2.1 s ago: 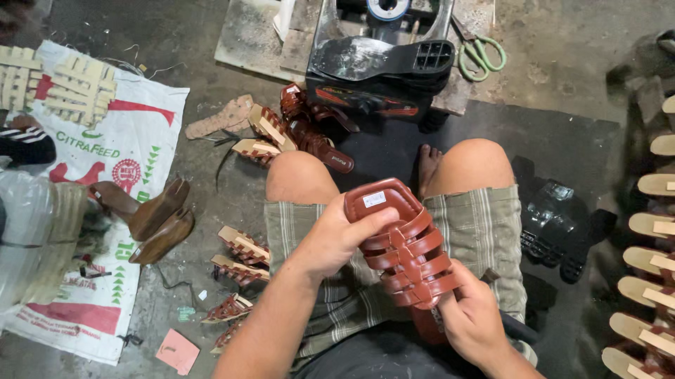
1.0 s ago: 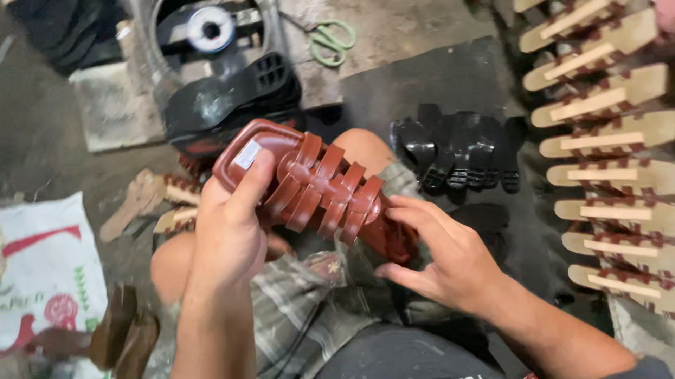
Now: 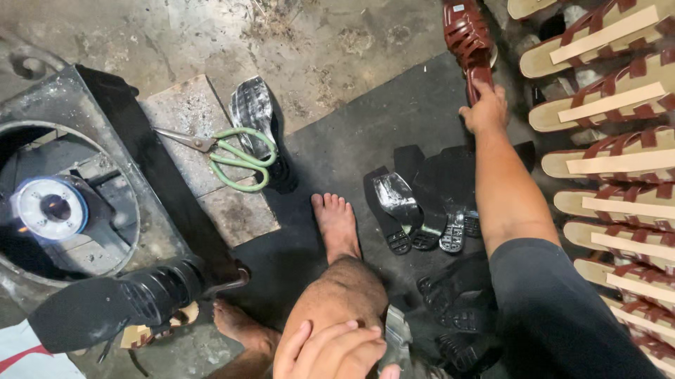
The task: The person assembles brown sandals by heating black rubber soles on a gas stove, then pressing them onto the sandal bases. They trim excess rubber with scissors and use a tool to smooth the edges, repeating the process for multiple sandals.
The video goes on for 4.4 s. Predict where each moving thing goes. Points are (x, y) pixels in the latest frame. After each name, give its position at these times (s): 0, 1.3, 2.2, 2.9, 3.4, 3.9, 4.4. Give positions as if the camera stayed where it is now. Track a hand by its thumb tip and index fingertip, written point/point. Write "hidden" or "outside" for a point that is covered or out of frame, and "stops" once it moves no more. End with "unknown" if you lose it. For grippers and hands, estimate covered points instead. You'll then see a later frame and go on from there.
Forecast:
brown strappy sandal: (471, 47) (404, 252) stops
black rubber sole: (114, 305) (69, 323) outside outside outside outside outside
green-handled scissors: (221, 151) (221, 151) (221, 151) (269, 92) outside outside outside
left hand: (388, 344)/(372, 331) (135, 329)/(17, 314) outside outside outside outside outside
right hand: (460, 113)/(476, 81) (128, 342)/(53, 305) (183, 170)/(189, 146) (263, 118)/(278, 93) outside outside outside

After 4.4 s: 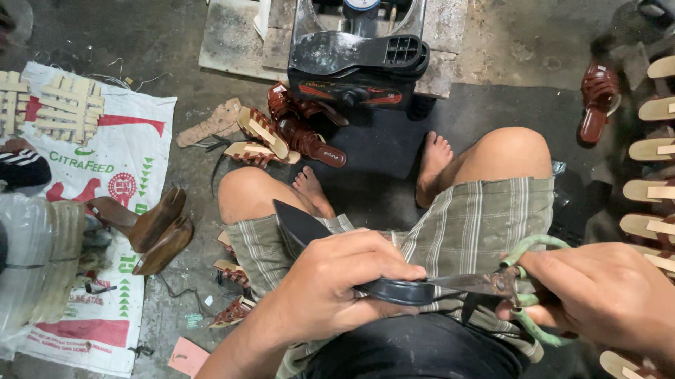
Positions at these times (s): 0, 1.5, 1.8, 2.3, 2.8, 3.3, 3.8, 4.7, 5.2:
black rubber sole: (364, 272) (390, 186) (375, 228) (388, 257) (385, 272) (388, 279) (290, 240) (323, 82) (354, 30)
green-handled scissors: (506, 285) (465, 235) (449, 284) (470, 266) (496, 290) (490, 293) (498, 301) (428, 77) (433, 71)
left hand: (408, 313)/(418, 273) (396, 246)/(392, 197) (356, 184)/(365, 172) (398, 255)/(398, 238) (400, 280)/(409, 263) (410, 298)/(422, 274) (400, 302)/(409, 288) (287, 25)/(288, 19) (290, 34)/(302, 18)
right hand: (520, 316)/(520, 262) (432, 260)/(441, 231) (434, 302)/(432, 268) (461, 297)/(474, 253) (515, 322)/(514, 273) (510, 318)/(511, 267) (520, 329)/(515, 275) (430, 88)/(448, 85) (401, 67)/(403, 1)

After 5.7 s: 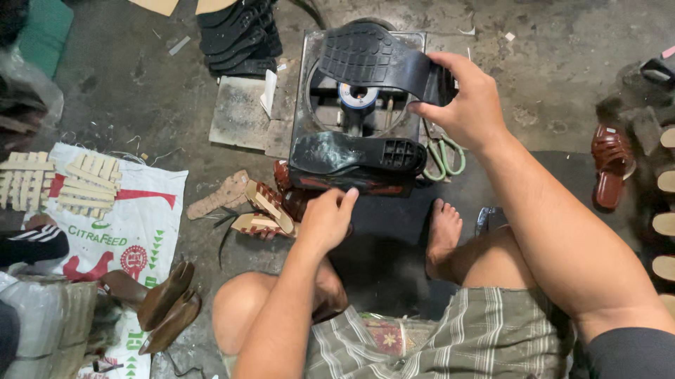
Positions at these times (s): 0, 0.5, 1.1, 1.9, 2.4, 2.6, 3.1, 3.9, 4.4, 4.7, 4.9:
black rubber sole: (385, 63) (404, 40) (402, 42) (366, 124) (342, 98) (340, 96) (331, 124) (481, 304) stops
brown strappy sandal: (223, 318) (223, 318) (223, 318) (223, 318) (223, 318) (223, 318) (223, 318) (252, 311) (257, 246) (325, 267) (346, 244)
black stove knob: (349, 197) (346, 194) (345, 192) (329, 190) stops
left hand: (355, 189)/(346, 198) (349, 191)/(343, 205) (348, 191)/(347, 204) (344, 173)/(325, 137) (326, 138)/(309, 126) (323, 132)/(306, 123) (331, 154)/(300, 142) (289, 313)/(275, 313) (211, 289)/(202, 292) (276, 287)/(272, 289) (296, 261)/(293, 253)
right hand: (411, 106)/(431, 54) (418, 82)/(443, 42) (419, 84)/(441, 45) (396, 138)/(390, 90) (404, 126)/(407, 55) (408, 119)/(416, 50) (400, 144)/(399, 75) unknown

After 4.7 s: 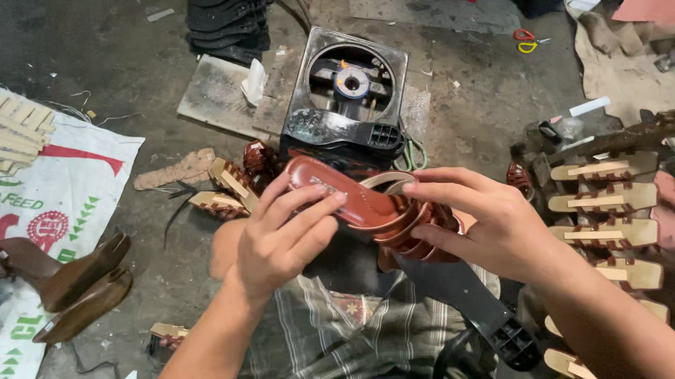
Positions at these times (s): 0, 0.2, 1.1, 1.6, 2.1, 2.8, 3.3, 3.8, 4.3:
black rubber sole: (469, 302) (469, 302) (469, 302) (469, 302) (469, 302) (491, 288) (568, 323) (439, 337) (440, 332)
brown strappy sandal: (374, 208) (376, 193) (292, 68) (381, 93) (391, 208) (396, 287) (408, 285) (411, 303) (419, 307)
left hand: (325, 223)/(324, 222) (341, 207)/(345, 195) (367, 213)/(356, 189) (367, 216)/(357, 186) (346, 180)/(336, 139) (371, 248)/(365, 221) (368, 256)/(384, 231) (390, 297)/(416, 251) (408, 304)/(422, 253)
right hand: (418, 234)/(408, 188) (428, 211)/(426, 181) (321, 78)/(319, 61) (407, 106)/(406, 89) (433, 220)/(426, 194) (558, 321)/(555, 319) (560, 340)/(555, 301) (443, 317)/(438, 288) (441, 318)/(433, 289)

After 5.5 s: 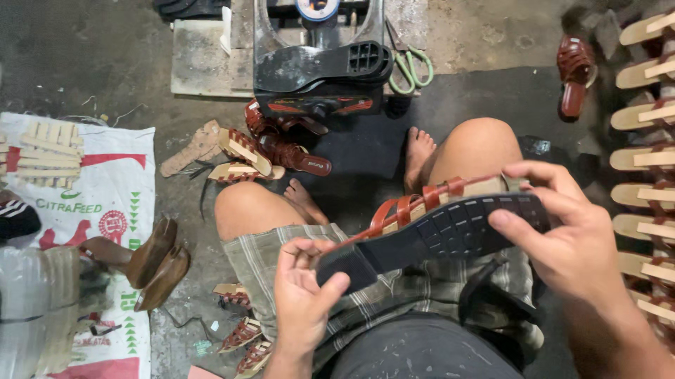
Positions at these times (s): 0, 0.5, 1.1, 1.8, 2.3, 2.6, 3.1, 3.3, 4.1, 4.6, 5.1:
black rubber sole: (432, 236) (430, 249) (436, 250) (441, 269) (441, 281) (428, 286) (390, 268) (384, 249) (412, 236) (421, 235) (450, 227)
brown strappy sandal: (422, 208) (402, 232) (415, 226) (416, 252) (421, 265) (427, 266) (384, 253) (387, 281) (424, 237) (435, 236) (468, 236)
left hand: (345, 280)/(318, 238) (406, 289)/(364, 233) (410, 270)/(376, 208) (420, 281)/(413, 250) (419, 294)/(414, 275) (407, 297)/(404, 278) (360, 240)/(357, 226) (285, 236)/(281, 218) (429, 246)/(432, 230) (428, 238)/(426, 228) (443, 238)/(440, 224)
right hand: (491, 229)/(491, 210) (441, 217)/(446, 198) (449, 233)/(455, 210) (464, 249)/(459, 239) (466, 277)/(468, 258) (482, 265)/(478, 253) (465, 266)/(476, 228) (461, 294)/(457, 243) (455, 249)/(454, 224) (476, 245)/(466, 220) (520, 247)/(498, 216)

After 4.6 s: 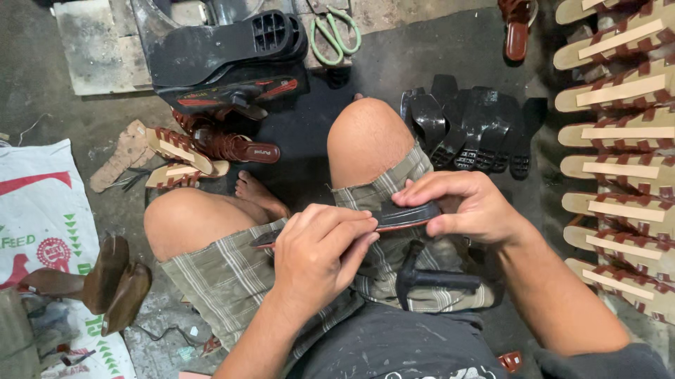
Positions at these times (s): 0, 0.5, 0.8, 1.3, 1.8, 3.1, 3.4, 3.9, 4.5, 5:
black rubber sole: (380, 219) (409, 218) (433, 260) (373, 257) (365, 242) (329, 212) hidden hidden hidden hidden
brown strappy sandal: (382, 228) (408, 231) (437, 274) (388, 265) (387, 242) (339, 177) (317, 172) (310, 217) (315, 267) outside
left hand: (372, 235)/(367, 225) (381, 238)/(375, 224) (432, 327)/(402, 290) (352, 344)/(324, 303) (346, 338)/(316, 313) (267, 249)/(275, 216) (332, 258)/(306, 223) (315, 254)/(307, 213) (252, 234)/(277, 216) (203, 157)/(194, 138)
right hand: (427, 229)/(415, 204) (464, 233)/(441, 201) (491, 351)/(487, 302) (393, 338)/(359, 304) (378, 322)/(344, 296) (368, 302)/(383, 280) (356, 212)/(344, 184) (343, 223)/(331, 211) (355, 267)/(345, 253) (278, 43)/(275, 62)

